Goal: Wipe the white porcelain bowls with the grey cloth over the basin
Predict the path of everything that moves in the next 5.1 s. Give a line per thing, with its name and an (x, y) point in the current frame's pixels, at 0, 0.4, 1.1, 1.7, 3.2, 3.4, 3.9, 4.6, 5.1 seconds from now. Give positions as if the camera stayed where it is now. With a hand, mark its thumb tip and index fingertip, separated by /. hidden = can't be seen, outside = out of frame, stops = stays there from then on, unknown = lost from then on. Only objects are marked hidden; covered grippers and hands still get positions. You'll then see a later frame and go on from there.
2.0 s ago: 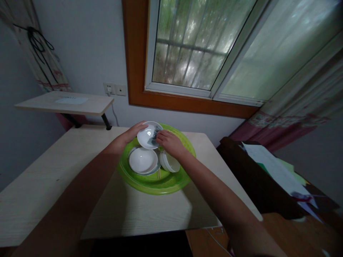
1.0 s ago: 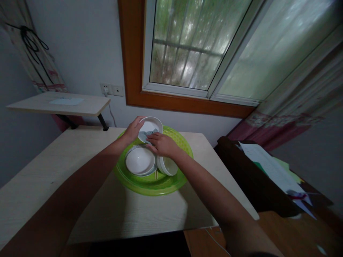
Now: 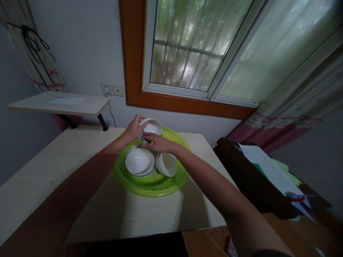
white porcelain bowl: (150, 131) (150, 123) (148, 126) (146, 130) (146, 132) stops
grey cloth: (146, 138) (146, 132) (146, 137) (138, 136) (144, 138) (140, 139) (148, 135) (141, 140) (148, 133)
right hand: (142, 146)/(140, 138) (147, 140)/(143, 133) (151, 141)/(151, 142) (138, 145)/(138, 141) (143, 145)/(145, 143) (139, 148)/(135, 139) (148, 141)/(151, 140) (140, 146)/(138, 138) (147, 141)/(149, 137)

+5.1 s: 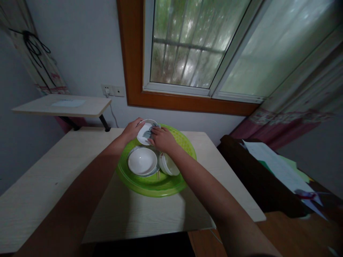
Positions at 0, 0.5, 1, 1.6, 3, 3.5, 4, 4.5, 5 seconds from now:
grey cloth: (150, 133) (150, 134) (142, 141) (150, 133) (151, 136) (145, 140) (147, 137) (146, 138) (147, 133)
right hand: (149, 140)/(151, 137) (148, 142)/(153, 138) (140, 150)/(139, 139) (149, 141)/(151, 135) (154, 139)/(153, 139) (150, 146)/(145, 141) (147, 139)/(148, 141) (146, 141)/(146, 142) (143, 143)/(141, 140)

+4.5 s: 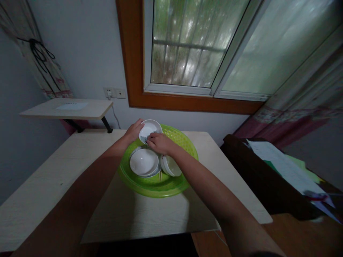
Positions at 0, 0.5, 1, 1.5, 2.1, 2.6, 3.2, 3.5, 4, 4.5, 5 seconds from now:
right hand: (147, 142)/(148, 143) (144, 144)/(142, 140) (148, 140)/(152, 137) (144, 145)/(142, 143) (145, 142)/(154, 141) (141, 147)/(141, 142) (144, 143)/(152, 139) (142, 147)/(150, 145) (148, 146)/(151, 146) (152, 143)/(155, 142) (145, 144)/(144, 138)

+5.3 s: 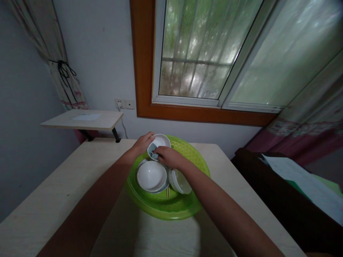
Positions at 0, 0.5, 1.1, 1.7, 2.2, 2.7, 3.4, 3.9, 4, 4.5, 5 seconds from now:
grey cloth: (153, 151) (156, 150) (152, 149) (158, 148) (153, 148) (156, 148) (153, 143) (155, 144) (156, 147) (161, 145) (150, 145)
right hand: (158, 157)/(154, 156) (161, 156)/(159, 155) (153, 158)/(152, 155) (161, 155)/(161, 153) (153, 158)/(152, 155) (157, 154)/(159, 155) (150, 160)/(150, 150) (162, 155)/(159, 154) (164, 157)/(162, 157) (164, 153)/(160, 153) (145, 157)/(144, 149)

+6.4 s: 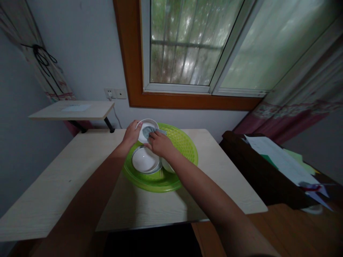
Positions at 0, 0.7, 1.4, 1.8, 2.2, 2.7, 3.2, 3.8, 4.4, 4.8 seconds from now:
grey cloth: (150, 132) (145, 134) (144, 135) (151, 133) (151, 133) (145, 137) (148, 134) (144, 135) (148, 136) (142, 136)
right hand: (144, 146)/(149, 141) (144, 145)/(145, 141) (141, 150)/(140, 141) (146, 145)/(150, 141) (145, 147)/(150, 142) (143, 151)/(143, 144) (148, 149)/(148, 142) (151, 143)/(144, 139) (151, 145)/(149, 143) (141, 145)/(138, 139)

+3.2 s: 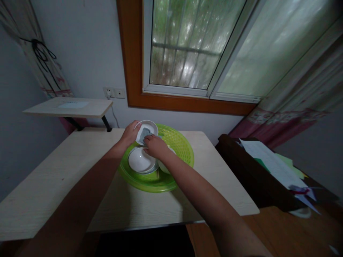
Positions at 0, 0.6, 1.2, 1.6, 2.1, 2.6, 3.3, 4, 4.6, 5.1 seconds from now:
white porcelain bowl: (146, 133) (148, 132) (147, 133) (148, 132) (148, 134) (147, 132) (143, 137) (139, 141) stops
grey cloth: (146, 134) (141, 135) (145, 136) (140, 136) (150, 132) (145, 136) (144, 140) (139, 147) (140, 144) (129, 149)
left hand: (141, 123)/(143, 124) (141, 123)/(144, 121) (142, 125)/(141, 124) (141, 125)/(140, 122) (142, 126)/(143, 127) (140, 124)/(142, 127) (134, 139)/(132, 131) (129, 137)/(131, 133) stops
right hand: (145, 149)/(145, 142) (148, 143)/(141, 139) (148, 145)/(146, 143) (138, 145)/(135, 139) (148, 143)/(149, 136) (146, 147)/(146, 143) (150, 146)/(148, 146) (139, 158)/(140, 154) (135, 155)/(143, 154) (129, 167)/(124, 150)

